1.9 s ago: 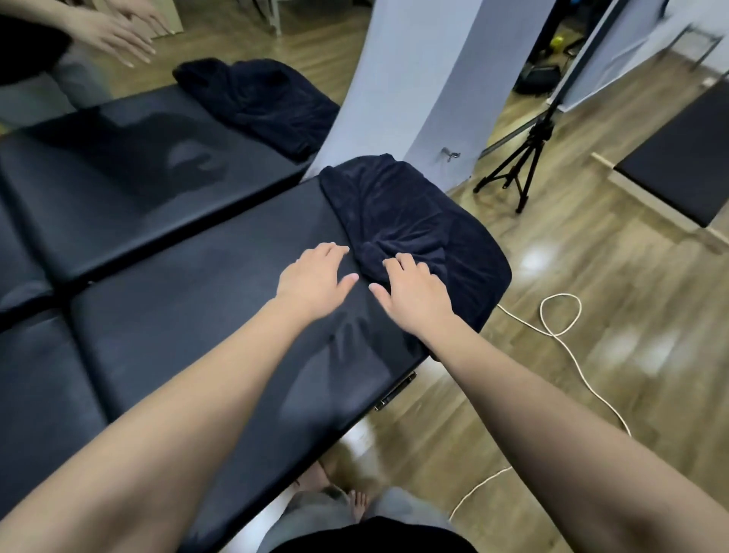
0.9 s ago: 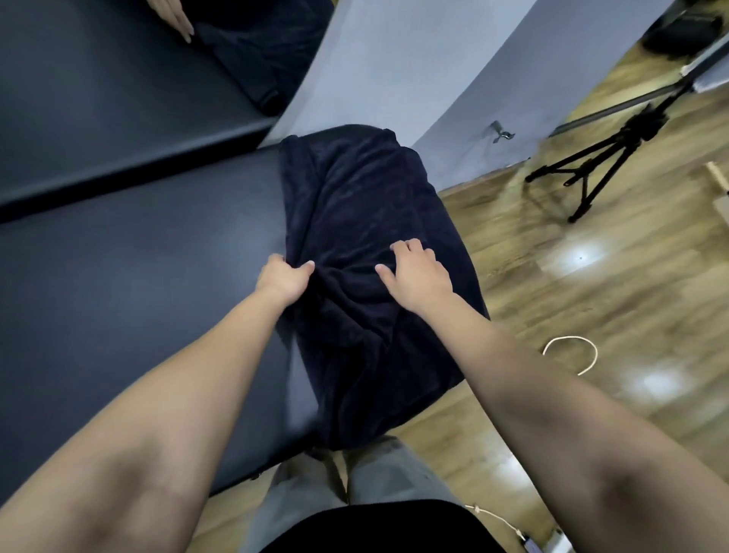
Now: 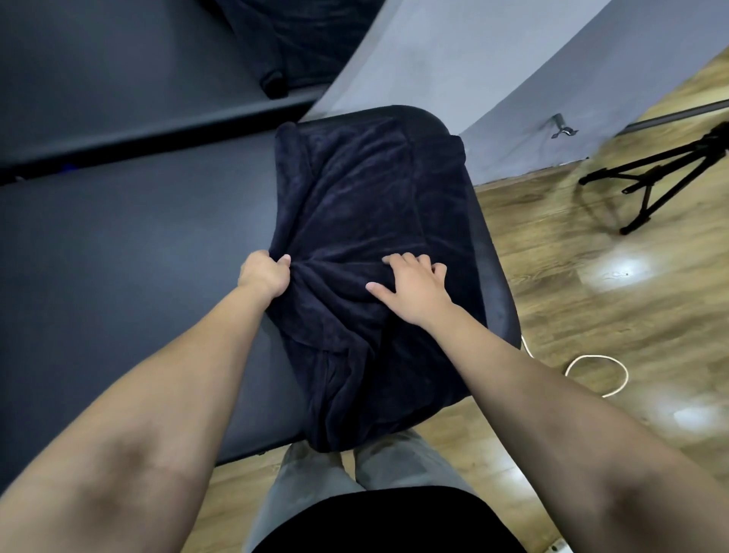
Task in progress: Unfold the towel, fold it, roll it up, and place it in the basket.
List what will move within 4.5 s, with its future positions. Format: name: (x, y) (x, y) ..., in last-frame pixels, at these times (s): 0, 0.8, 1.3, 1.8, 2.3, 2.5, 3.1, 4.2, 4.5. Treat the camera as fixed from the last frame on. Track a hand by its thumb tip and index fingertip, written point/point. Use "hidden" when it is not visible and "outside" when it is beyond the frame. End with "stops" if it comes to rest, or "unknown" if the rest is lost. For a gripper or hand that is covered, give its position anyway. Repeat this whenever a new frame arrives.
dark navy towel: (374, 271) (178, 322) (46, 357) (23, 366) (17, 374) outside outside outside outside
left hand: (285, 255)/(276, 264) (96, 300)/(93, 308) outside outside outside outside outside outside outside
right hand: (372, 281)/(391, 258) (182, 348)/(199, 307) (51, 374)/(80, 336) (3, 394)/(35, 338) (3, 379)/(29, 360) outside/(7, 366) outside outside outside

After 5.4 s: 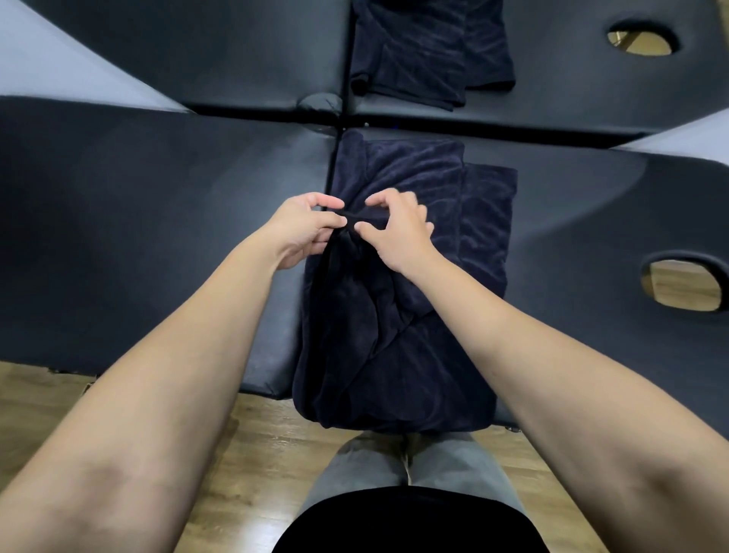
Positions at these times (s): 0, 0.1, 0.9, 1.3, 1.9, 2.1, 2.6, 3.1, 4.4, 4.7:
dark navy towel: (404, 283) (404, 285) (422, 360) (411, 426) (346, 366) (302, 334) (249, 313) (331, 344) (400, 318) (395, 327)
left hand: (342, 225)/(343, 210) (348, 232)/(347, 221) (472, 365)/(459, 386) (423, 467)/(423, 477) (212, 347)/(233, 362) (127, 298)/(149, 316) (100, 308)/(121, 321) (305, 324)/(323, 334) (312, 446)/(308, 436) (324, 469)/(323, 460)
right hand: (357, 225)/(365, 212) (379, 222)/(387, 220) (493, 395)/(481, 407) (393, 485)/(379, 463) (268, 346)/(275, 335) (204, 281)/(227, 270) (92, 302)/(112, 302) (285, 368)/(318, 313) (408, 450)/(414, 447) (464, 471)/(457, 461)

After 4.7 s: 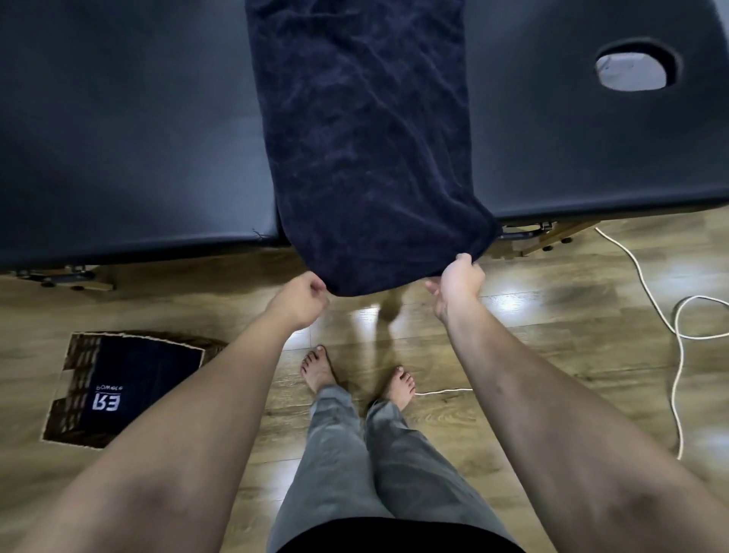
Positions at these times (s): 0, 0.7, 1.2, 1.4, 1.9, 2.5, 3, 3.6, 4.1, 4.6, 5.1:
dark navy towel: (367, 131) (367, 125) (354, 105) (352, 114) (361, 109) (352, 94) (366, 92) (372, 91) (375, 97) (378, 92) (384, 98)
left hand: (327, 295)/(324, 289) (310, 208)/(286, 216) (283, 175)/(268, 174) (291, 133)/(275, 133) (272, 38)/(251, 51) outside outside outside/(278, 1) outside/(284, 22) (396, 2)/outside outside
right hand: (456, 261)/(449, 256) (458, 235)/(462, 240) (434, 170)/(432, 177) (401, 125)/(401, 126) (366, 47)/(388, 39) outside outside outside outside (436, 8)/(431, 11) (444, 27)/(439, 35)

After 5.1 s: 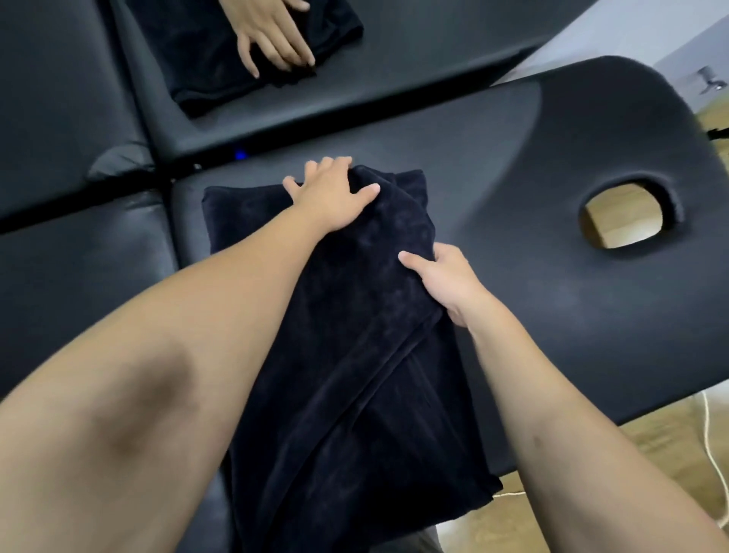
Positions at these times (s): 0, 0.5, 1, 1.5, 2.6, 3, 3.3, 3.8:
dark navy towel: (347, 353) (350, 343) (360, 352) (356, 358) (371, 407) (376, 404) (377, 413) (378, 444)
left hand: (374, 185)/(349, 167) (385, 167)/(386, 146) (397, 178)/(393, 152) (401, 263)/(396, 240) (427, 415)/(406, 369) (431, 416)/(409, 363) (425, 417)/(402, 367) (301, 515)/(265, 483)
right hand: (402, 252)/(396, 257) (407, 269)/(399, 270) (425, 281)/(430, 308) (441, 311)/(429, 320) (482, 427)/(470, 439) (476, 474)/(487, 484) (485, 499)/(500, 513) (438, 527)/(443, 491)

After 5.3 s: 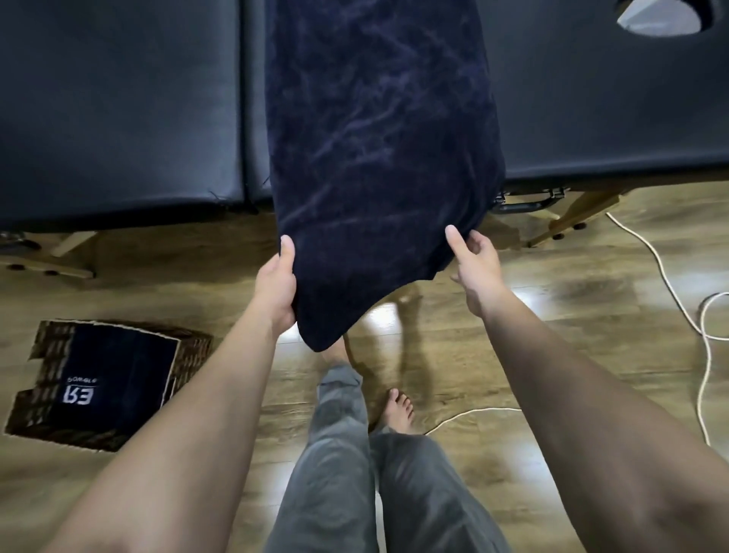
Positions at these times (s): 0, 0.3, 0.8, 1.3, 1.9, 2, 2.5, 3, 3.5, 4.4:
dark navy towel: (382, 131) (382, 144) (382, 161) (388, 168) (391, 136) (392, 127) (383, 97) (381, 112) (385, 112) (386, 104)
left hand: (289, 235)/(313, 244) (294, 235)/(330, 250) unknown
right hand: (446, 225)/(468, 232) (459, 228)/(459, 246) (437, 248)/(414, 258) (484, 274)/(476, 263) (513, 247)/(502, 235) (521, 237)/(508, 232) (511, 210)/(496, 198) (492, 197)/(500, 229) (484, 232)/(498, 228) (488, 230)/(481, 213)

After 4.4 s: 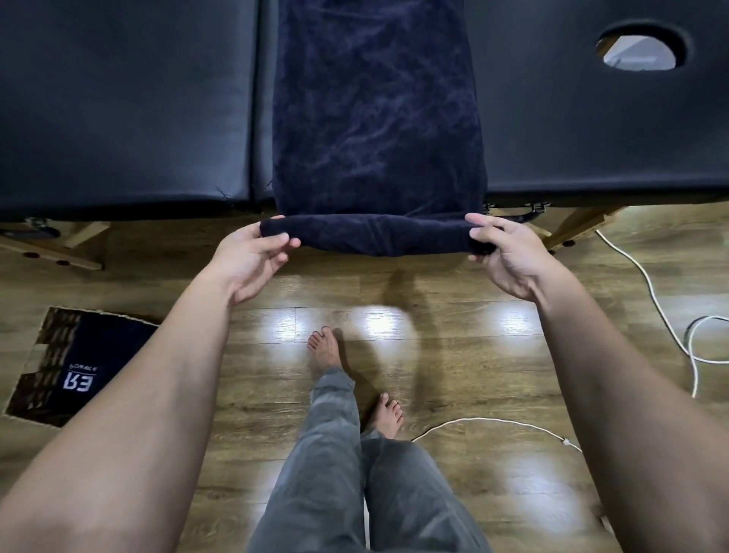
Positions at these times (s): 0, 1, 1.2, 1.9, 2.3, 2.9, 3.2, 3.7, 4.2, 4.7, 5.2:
dark navy towel: (378, 120) (379, 121) (379, 121) (377, 116) (376, 109) (374, 88) (375, 79) (376, 78) (375, 67) (367, 70) (367, 60)
left hand: (285, 236)/(286, 221) (276, 199)/(283, 220) (274, 192)/(285, 215) (280, 203)/(275, 200) (288, 215)/(288, 191) (276, 161)/(276, 191) (274, 142)/(264, 157) (374, 189)/(355, 133) (372, 183)/(346, 146) (381, 179)/(347, 136) (379, 151)/(345, 138)
right hand: (469, 236)/(463, 221) (476, 213)/(478, 208) (482, 201)/(475, 214) (475, 207)/(487, 199) (482, 210)/(469, 199) (480, 167)/(476, 189) (479, 137)/(489, 175) (480, 135)/(485, 164) (393, 157)/(425, 149) (394, 122)/(419, 143) (396, 147)/(421, 130)

